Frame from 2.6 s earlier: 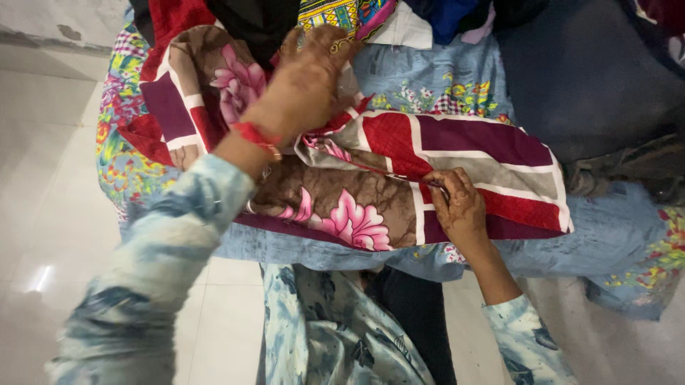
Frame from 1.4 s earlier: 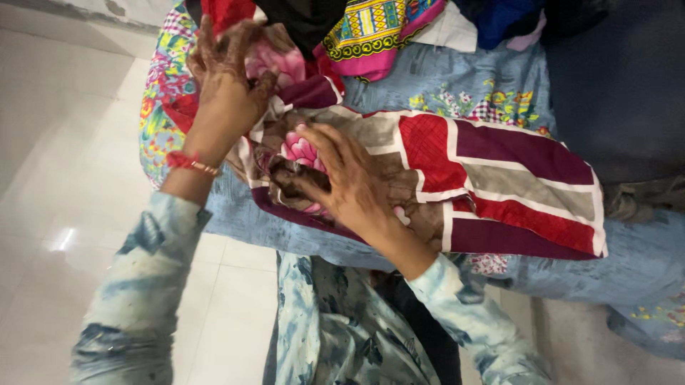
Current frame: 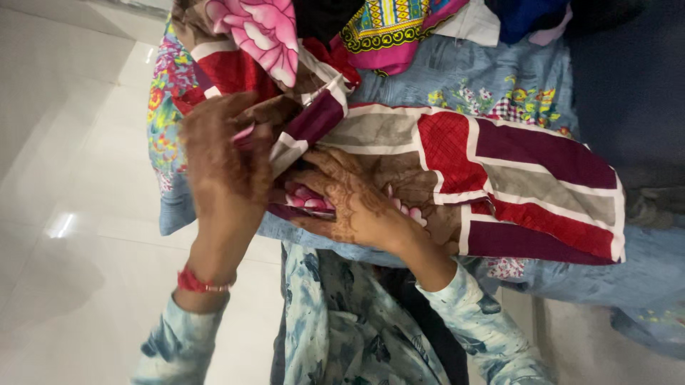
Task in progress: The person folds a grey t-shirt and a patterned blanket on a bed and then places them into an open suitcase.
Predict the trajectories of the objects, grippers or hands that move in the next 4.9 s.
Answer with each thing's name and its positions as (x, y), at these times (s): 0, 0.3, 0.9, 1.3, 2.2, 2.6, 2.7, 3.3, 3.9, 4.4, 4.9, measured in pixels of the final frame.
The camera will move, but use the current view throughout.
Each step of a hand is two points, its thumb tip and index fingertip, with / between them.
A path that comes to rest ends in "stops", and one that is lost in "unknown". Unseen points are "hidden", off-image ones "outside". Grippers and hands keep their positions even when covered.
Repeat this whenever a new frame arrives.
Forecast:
red, purple and grey patterned cloth with floral panel: (428, 182) (437, 183) (424, 159) (426, 159) (419, 171) (405, 174) (409, 171) (395, 173) (390, 170) (386, 175) (404, 180)
left hand: (251, 128)/(250, 98) (322, 101)/(373, 65) (276, 45)/(282, 26) (249, 21)/(249, 9) (248, 32)/(257, 14) (226, 55)/(235, 10) (232, 73)/(240, 7) (304, 155)/(307, 122) (361, 228)/(382, 211) (350, 249)/(367, 234) (390, 244)/(399, 226)
right hand: (296, 223)/(290, 184) (337, 201)/(324, 181) (418, 97)/(425, 88) (412, 91)/(423, 79) (283, 187)/(272, 160) (401, 222)/(411, 200) (423, 224)/(436, 205) (466, 229)/(471, 208) (492, 238)/(491, 227) (493, 265)/(490, 253) (550, 258)/(558, 244)

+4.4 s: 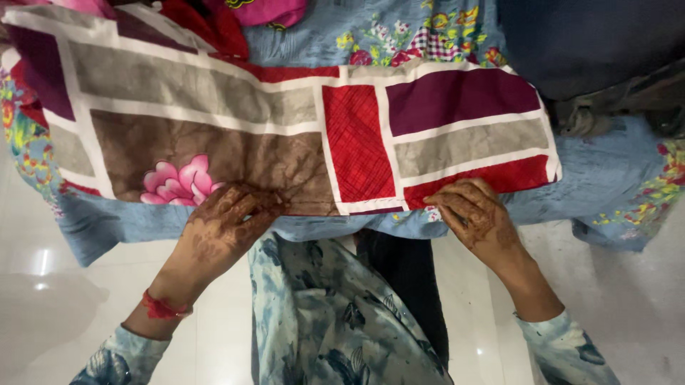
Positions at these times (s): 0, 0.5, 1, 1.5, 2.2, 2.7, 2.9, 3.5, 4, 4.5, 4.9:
red, purple and grey patterned cloth with floral panel: (300, 134) (317, 136) (320, 142) (366, 144) (347, 142) (344, 138) (324, 137) (309, 132) (306, 134) stops
left hand: (273, 225)/(287, 205) (311, 212)/(315, 190) (516, 58)/(507, 56) (534, 70)/(535, 70) (561, 30)/(583, 8) (403, 83)/(407, 46) (394, 77)/(390, 39) stops
right hand: (436, 207)/(430, 196) (491, 189)/(497, 173) (547, 126)/(553, 125) (552, 151)/(567, 142) (576, 168)/(595, 154) (486, 109)/(514, 62) (488, 107)/(516, 68) (481, 86)/(505, 52) (485, 95)/(509, 63) (483, 88)/(507, 58) (482, 142)/(502, 103)

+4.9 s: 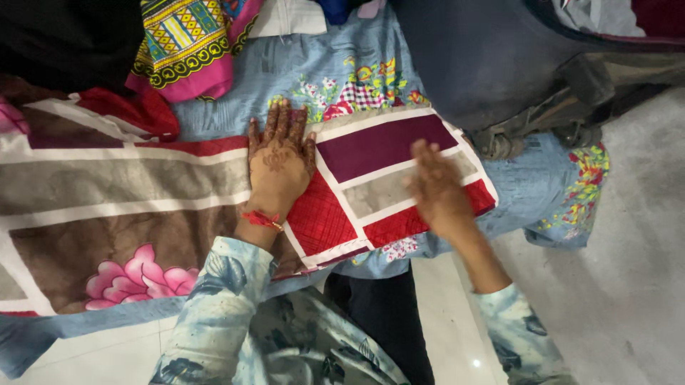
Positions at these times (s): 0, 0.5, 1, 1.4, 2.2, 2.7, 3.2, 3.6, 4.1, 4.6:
red, purple and grey patterned cloth with floral panel: (236, 209) (232, 210) (237, 205) (242, 199) (247, 199) (245, 206) (230, 212) (235, 200) (245, 218) (282, 204)
left hand: (311, 138)/(302, 107) (307, 140)/(299, 108) (178, 133)/(164, 136) (158, 124)/(142, 129) (154, 127)/(146, 129) (133, 156)/(123, 146) outside outside (76, 247)/(8, 204) (118, 263)/(96, 249)
right hand: (406, 182)/(414, 144) (454, 156)/(463, 143) (384, 117)/(382, 111) (326, 87)/(346, 103) (345, 143)/(367, 105) (315, 183)/(329, 136) (216, 273)/(202, 207) (155, 203)/(145, 171) (144, 167)/(134, 141) (209, 138)/(196, 132)

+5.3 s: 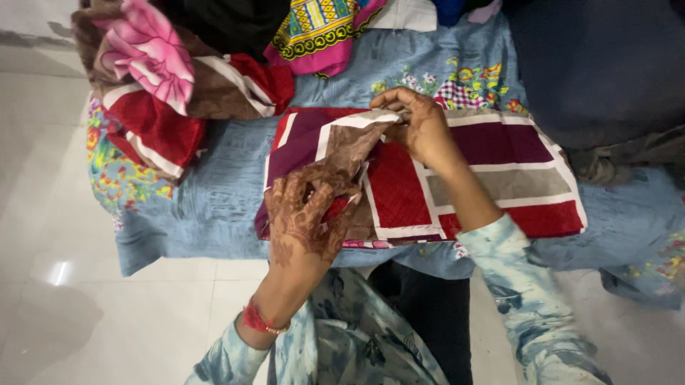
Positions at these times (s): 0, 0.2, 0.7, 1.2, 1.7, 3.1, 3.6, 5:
red, purple and grey patterned cloth with floral panel: (417, 174) (421, 179) (437, 176) (428, 180) (438, 178) (440, 170) (444, 173) (474, 153)
left hand: (350, 207)/(346, 185) (350, 215)/(351, 195) (426, 243)/(437, 233) (360, 249)/(362, 219) (333, 257)/(349, 212) (335, 87)/(327, 94) (353, 99)/(344, 91) (373, 99)/(358, 99)
right hand: (388, 123)/(381, 107) (416, 129)/(409, 108) (460, 106)/(452, 93) (428, 200)/(428, 202) (466, 172)/(474, 160) (468, 135)/(468, 118) (515, 145)/(529, 118) (590, 151)/(597, 130)

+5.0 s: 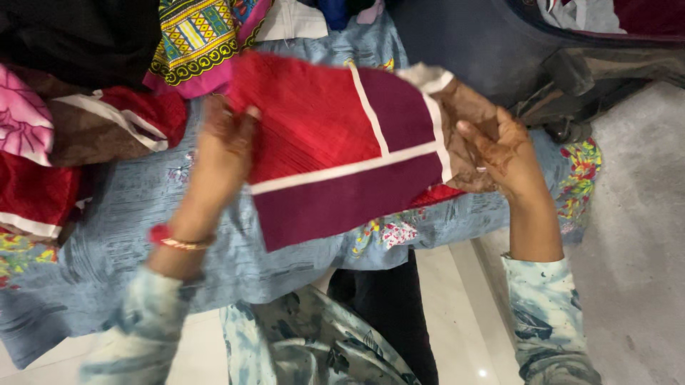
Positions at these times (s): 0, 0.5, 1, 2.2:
red, purple and grey patterned cloth with floral panel: (364, 150) (288, 176) (290, 181) (284, 168)
left hand: (253, 114)/(238, 117) (182, 122)/(153, 94) (198, 102)/(189, 101) (294, 211)/(286, 180)
right hand: (461, 130)/(464, 109) (389, 111)/(389, 101) (365, 97)/(364, 104) (400, 175)/(402, 153)

